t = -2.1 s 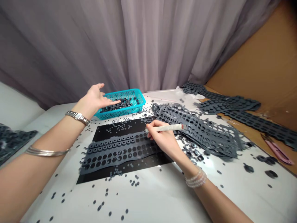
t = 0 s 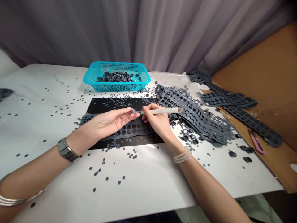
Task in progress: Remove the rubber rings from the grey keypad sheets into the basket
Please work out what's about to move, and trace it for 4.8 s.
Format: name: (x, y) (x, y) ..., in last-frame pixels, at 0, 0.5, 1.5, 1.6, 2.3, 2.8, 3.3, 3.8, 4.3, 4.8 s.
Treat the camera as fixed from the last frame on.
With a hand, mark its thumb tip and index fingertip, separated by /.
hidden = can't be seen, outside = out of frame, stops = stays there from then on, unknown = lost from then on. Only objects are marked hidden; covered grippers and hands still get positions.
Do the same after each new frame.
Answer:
white pen-shaped tool: (161, 111) (158, 112) (155, 110) (160, 108) (157, 107) (151, 111) (150, 112) (159, 107) (159, 107) (153, 110)
small black rubber ring: (133, 111) (123, 108) hidden hidden hidden hidden hidden hidden hidden hidden
small black rubber ring: hidden hidden (128, 99) (126, 101) (118, 105) hidden hidden hidden hidden hidden
left hand: (129, 110)/(132, 109) (122, 104)/(123, 103) (128, 101)/(126, 101) (126, 102)/(125, 101) (119, 101)/(118, 99) (129, 113)/(131, 114) (130, 116)/(131, 119) (120, 103)/(119, 101) (122, 105)/(122, 102) (130, 108)/(129, 111)
right hand: (143, 106)/(145, 115) (140, 108)/(142, 117) (138, 108)/(140, 116) (142, 104)/(143, 112) (139, 103)/(141, 111) (133, 109)/(136, 117) (132, 109)/(135, 117) (141, 103)/(141, 110) (140, 104)/(141, 111) (135, 110)/(138, 118)

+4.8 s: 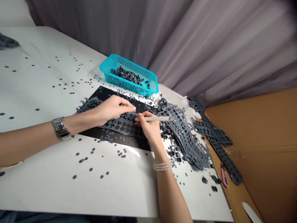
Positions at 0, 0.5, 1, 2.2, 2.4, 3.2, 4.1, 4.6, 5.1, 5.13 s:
white pen-shaped tool: (154, 118) (154, 118) (161, 118) (150, 120) (148, 120) (159, 119) (147, 119) (155, 119) (160, 119) (160, 119)
left hand: (135, 109)/(133, 112) (132, 121)/(130, 126) (123, 107)/(124, 104) (127, 118)/(130, 116) (127, 117)/(127, 120) (118, 109)/(122, 104) (128, 114)/(129, 113) (128, 93)/(128, 92) (130, 96)/(135, 96) (130, 94)/(135, 94)
right hand: (139, 113)/(138, 121) (138, 114)/(138, 122) (146, 109)/(144, 115) (134, 113)/(134, 121) (134, 113)/(133, 121) (146, 107)/(143, 116) (136, 109)/(135, 118) (143, 106)/(140, 115) (148, 106)/(144, 114) (149, 106)/(144, 114)

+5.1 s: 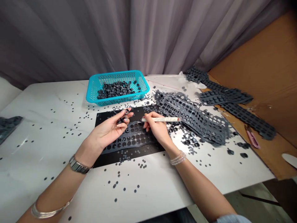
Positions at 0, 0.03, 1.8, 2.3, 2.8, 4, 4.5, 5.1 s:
white pen-shaped tool: (162, 120) (162, 119) (228, 204) (174, 156) (155, 134) (150, 129) stops
right hand: (145, 113)/(146, 122) (145, 113)/(146, 122) (183, 190)/(186, 186) (148, 154)/(157, 159) (133, 129)/(138, 135) (131, 126)/(136, 134) stops

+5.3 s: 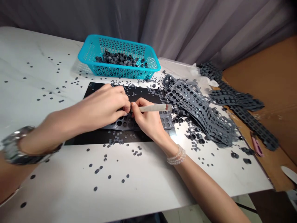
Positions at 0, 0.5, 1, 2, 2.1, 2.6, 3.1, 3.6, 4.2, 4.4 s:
white pen-shaped tool: (153, 108) (161, 105) (159, 99) (151, 100) (150, 101) (160, 101) (155, 104) (148, 105) (147, 103) (151, 103)
small black rubber ring: hidden (117, 96) (108, 98) hidden hidden hidden hidden hidden hidden hidden
small black rubber ring: hidden hidden hidden hidden hidden (116, 95) (106, 107) hidden hidden hidden
left hand: (125, 110)/(124, 114) (111, 97)/(113, 93) (107, 94)/(114, 91) (126, 104)/(128, 110) (125, 105)/(128, 111) (113, 97)/(112, 97) (106, 95)/(113, 94) (119, 110)/(120, 105) (114, 105)/(114, 105) (108, 98)/(107, 96)
right hand: (131, 102)/(135, 113) (138, 96)/(140, 109) (136, 93)/(140, 106) (132, 97)/(135, 108) (133, 97)/(135, 108) (137, 93)/(140, 105) (131, 96)/(134, 108) (125, 101)/(129, 112) (125, 101)/(129, 111) (128, 98)/(132, 109)

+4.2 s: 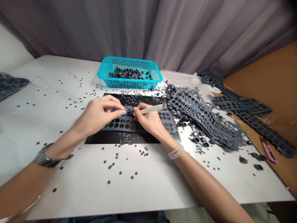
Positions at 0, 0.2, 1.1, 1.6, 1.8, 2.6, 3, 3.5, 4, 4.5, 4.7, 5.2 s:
white pen-shaped tool: (152, 109) (155, 108) (155, 106) (153, 107) (150, 104) (160, 104) (158, 105) (158, 107) (148, 105) (146, 106) (145, 105) (152, 105)
left hand: (125, 111)/(125, 111) (120, 105)/(120, 104) (129, 106)/(129, 105) (129, 111)/(132, 111) (130, 111)/(131, 112) (119, 100)/(120, 101) (118, 98)/(116, 99) (126, 37)/(125, 35) (123, 110)/(128, 110) (125, 111)/(128, 112) (125, 111)/(127, 115) (116, 103)/(119, 97)
right hand: (134, 107)/(137, 116) (136, 105)/(139, 114) (136, 103)/(138, 111) (134, 104)/(137, 113) (133, 104)/(136, 112) (142, 98)/(143, 107) (140, 100)/(141, 108) (141, 101)/(143, 110) (130, 102)/(133, 111) (128, 103)/(132, 112) (129, 103)/(132, 112) (134, 100)/(136, 108)

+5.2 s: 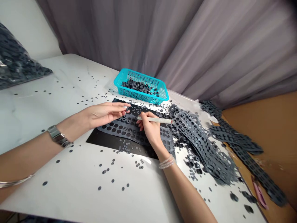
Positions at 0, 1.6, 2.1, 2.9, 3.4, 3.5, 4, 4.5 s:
white pen-shaped tool: (156, 120) (155, 120) (158, 117) (146, 118) (153, 118) (155, 117) (155, 118) (148, 116)
right hand: (141, 111)/(141, 119) (139, 113)/(139, 121) (140, 110)/(140, 116) (129, 115)/(131, 123) (136, 111)/(136, 118) (139, 110)/(139, 117) (139, 110)/(138, 116) (132, 111)/(133, 119)

